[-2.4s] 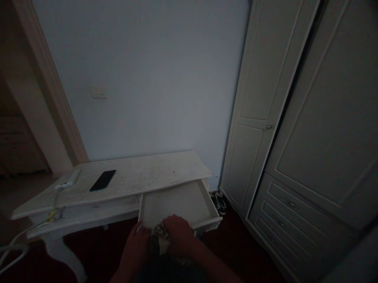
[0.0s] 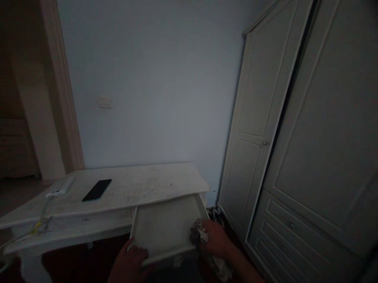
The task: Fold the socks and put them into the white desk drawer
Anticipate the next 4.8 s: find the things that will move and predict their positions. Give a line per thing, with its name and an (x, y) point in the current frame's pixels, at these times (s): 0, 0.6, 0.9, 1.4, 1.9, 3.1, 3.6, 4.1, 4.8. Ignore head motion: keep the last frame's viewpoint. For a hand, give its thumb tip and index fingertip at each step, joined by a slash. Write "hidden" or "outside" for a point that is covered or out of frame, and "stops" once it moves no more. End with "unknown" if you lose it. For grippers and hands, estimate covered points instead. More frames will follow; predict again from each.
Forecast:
patterned grey-and-white cloth: (201, 236) (177, 243) (198, 236) (191, 237) (147, 249) (150, 248) (161, 245) (169, 242) (179, 238)
left hand: (151, 264)/(149, 260) (149, 265)/(149, 259) (151, 264)/(149, 260) (151, 264)/(149, 260) (139, 268)/(149, 255) (139, 266)/(149, 258) (147, 266)/(150, 258) (152, 264)/(149, 260) (151, 263)/(148, 260)
right hand: (199, 246)/(196, 232) (177, 260)/(176, 240) (198, 243)/(193, 229) (190, 244)/(189, 232) (142, 268)/(148, 243) (146, 267)/(151, 242) (158, 262)/(159, 241) unknown

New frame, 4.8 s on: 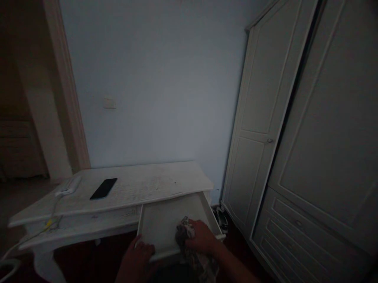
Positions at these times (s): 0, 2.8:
patterned grey-and-white cloth: (185, 235) (164, 228)
left hand: (158, 260)/(155, 256) (156, 228)/(157, 221)
right hand: (184, 246)/(183, 230) (168, 220)/(168, 212)

